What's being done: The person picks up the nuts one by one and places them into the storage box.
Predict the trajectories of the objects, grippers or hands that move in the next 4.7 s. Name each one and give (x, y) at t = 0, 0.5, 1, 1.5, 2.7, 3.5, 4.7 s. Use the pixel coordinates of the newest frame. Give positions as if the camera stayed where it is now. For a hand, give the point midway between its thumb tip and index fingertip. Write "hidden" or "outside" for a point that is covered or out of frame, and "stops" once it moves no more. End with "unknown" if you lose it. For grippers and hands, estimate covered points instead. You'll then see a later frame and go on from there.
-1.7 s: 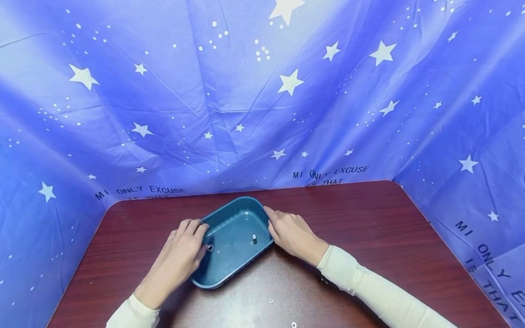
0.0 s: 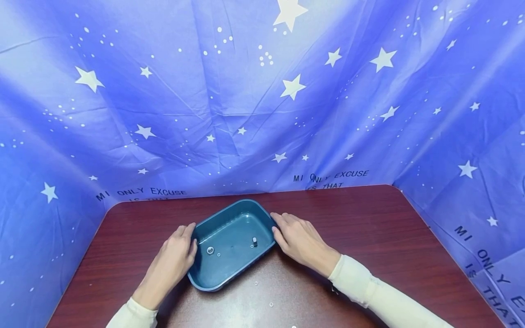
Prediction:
right hand: (280, 222) (288, 228) (295, 241) (298, 245) (300, 263) (302, 275) (298, 295)

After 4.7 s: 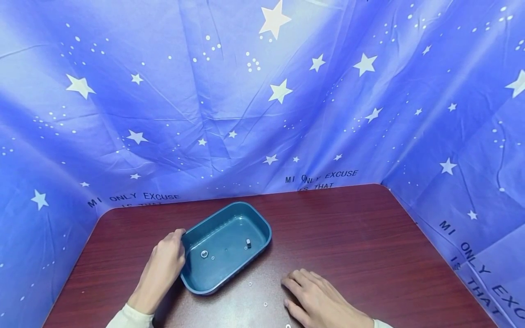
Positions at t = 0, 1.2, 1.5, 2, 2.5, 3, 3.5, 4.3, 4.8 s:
right hand: (290, 293) (294, 306) (295, 306) (294, 323) (291, 327) outside outside outside (299, 324)

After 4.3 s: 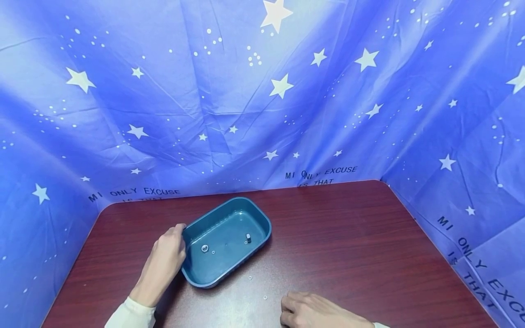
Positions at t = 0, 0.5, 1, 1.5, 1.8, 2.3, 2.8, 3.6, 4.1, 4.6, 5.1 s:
right hand: outside (298, 317) (298, 305) (297, 292) (295, 284) (294, 274) (290, 265) (283, 253) (279, 248) (276, 244) (274, 242)

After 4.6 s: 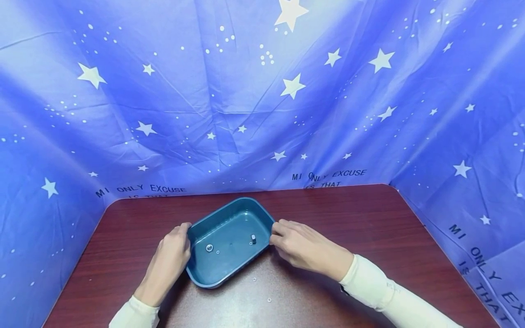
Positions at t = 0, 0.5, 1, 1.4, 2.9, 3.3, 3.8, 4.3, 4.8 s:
right hand: (282, 247) (280, 244) (277, 244) (276, 241) (273, 235) (271, 233) (270, 231) (266, 227) (268, 224)

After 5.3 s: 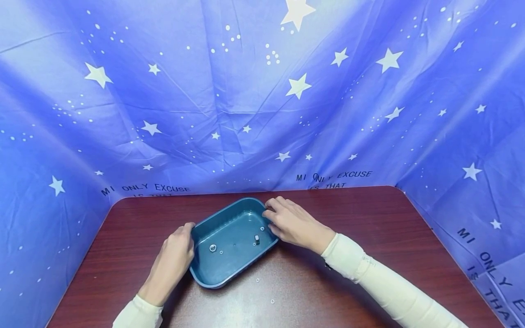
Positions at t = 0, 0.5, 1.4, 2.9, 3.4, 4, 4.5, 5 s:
left hand: (197, 232) (197, 232) (197, 232) (197, 232) (197, 231) (202, 231) (209, 236) (216, 240)

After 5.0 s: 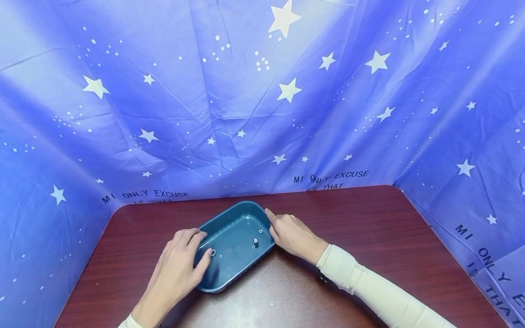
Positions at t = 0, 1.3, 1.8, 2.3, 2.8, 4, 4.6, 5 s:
left hand: (214, 243) (229, 255) (235, 261) (244, 273) (250, 282) (258, 303) (264, 313) (265, 325)

